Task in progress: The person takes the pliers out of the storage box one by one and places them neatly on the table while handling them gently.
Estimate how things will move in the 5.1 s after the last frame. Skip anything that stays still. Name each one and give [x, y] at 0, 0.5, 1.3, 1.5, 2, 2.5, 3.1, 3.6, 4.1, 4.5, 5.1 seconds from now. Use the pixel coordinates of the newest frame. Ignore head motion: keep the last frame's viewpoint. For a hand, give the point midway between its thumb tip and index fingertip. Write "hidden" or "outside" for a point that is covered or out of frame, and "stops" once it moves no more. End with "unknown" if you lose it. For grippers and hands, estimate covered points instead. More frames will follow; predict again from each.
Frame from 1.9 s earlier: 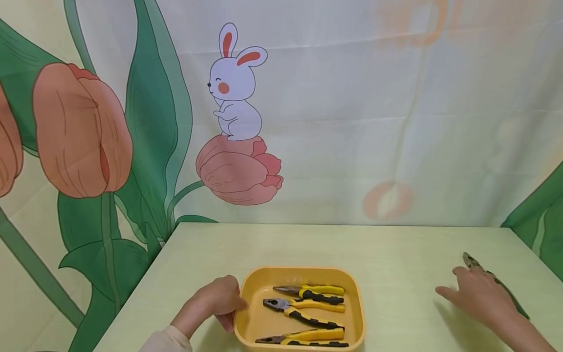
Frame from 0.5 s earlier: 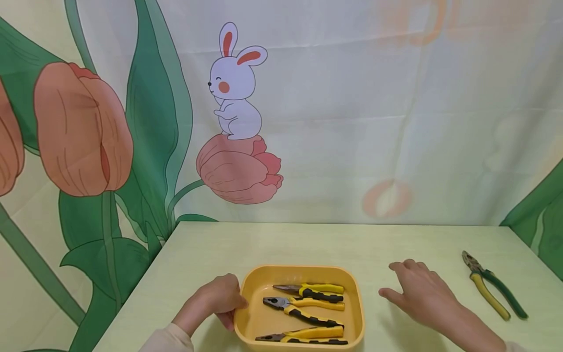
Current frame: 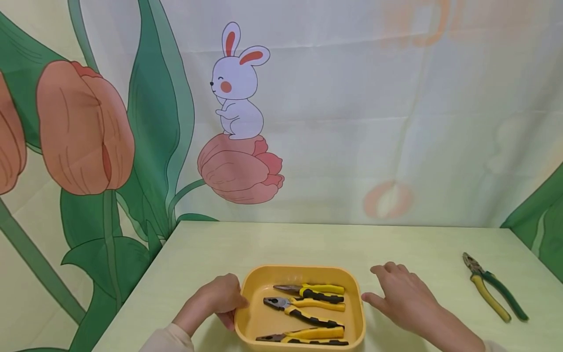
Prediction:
right hand: [351, 273] [339, 274] [320, 275] [317, 274] [310, 286] [307, 290] [309, 288] [311, 288] [309, 287] [309, 290] [304, 289]

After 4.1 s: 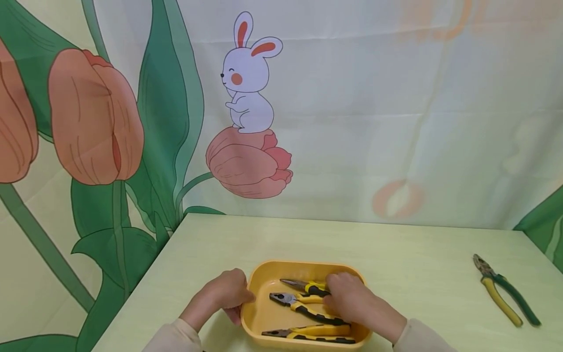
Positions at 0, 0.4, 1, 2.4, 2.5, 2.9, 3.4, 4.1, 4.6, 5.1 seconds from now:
right hand: [316, 284] [315, 287] [311, 286] [301, 281] [301, 281] [304, 284] [307, 287] [314, 287] [317, 287] [321, 284]

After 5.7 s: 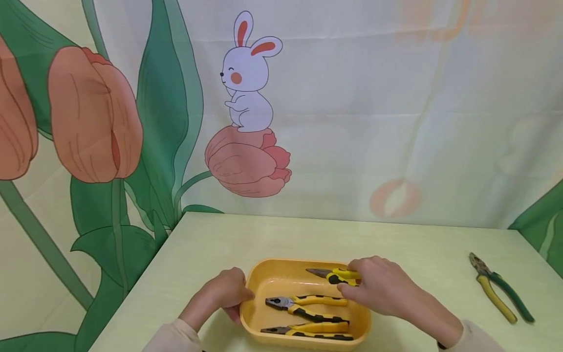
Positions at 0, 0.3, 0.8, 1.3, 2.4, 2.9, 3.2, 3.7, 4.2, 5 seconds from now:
yellow and black needle-nose pliers: [340, 277] [348, 275] [364, 271] [376, 266] [402, 258] [409, 256] [412, 255] [420, 252] [429, 247] [451, 243]
right hand: [330, 270] [337, 269] [350, 265] [362, 262] [386, 258] [393, 257] [394, 256] [400, 254] [410, 249] [429, 247]

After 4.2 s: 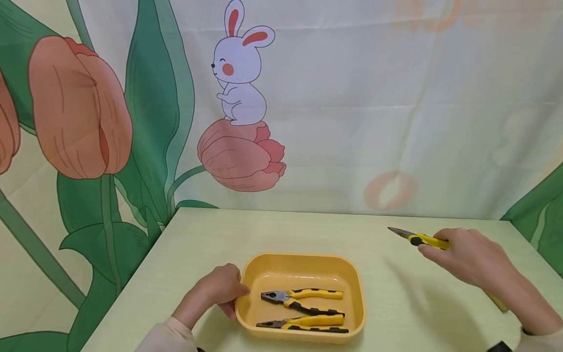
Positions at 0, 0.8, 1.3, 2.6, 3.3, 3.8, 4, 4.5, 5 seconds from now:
yellow and black needle-nose pliers: [423, 241] [445, 236] [453, 238] [460, 247] [455, 257] [454, 259] [451, 259] stops
right hand: [404, 242] [423, 240] [432, 242] [437, 250] [434, 254] [432, 253] [431, 248] [429, 255] [426, 259]

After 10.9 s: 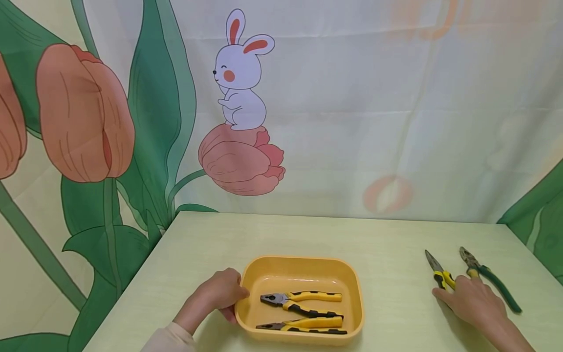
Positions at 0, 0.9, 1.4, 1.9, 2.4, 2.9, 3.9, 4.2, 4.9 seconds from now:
right hand: [420, 281] [420, 281] [419, 280] [419, 278] [416, 273] [413, 273] [389, 268] [380, 268] [357, 265]

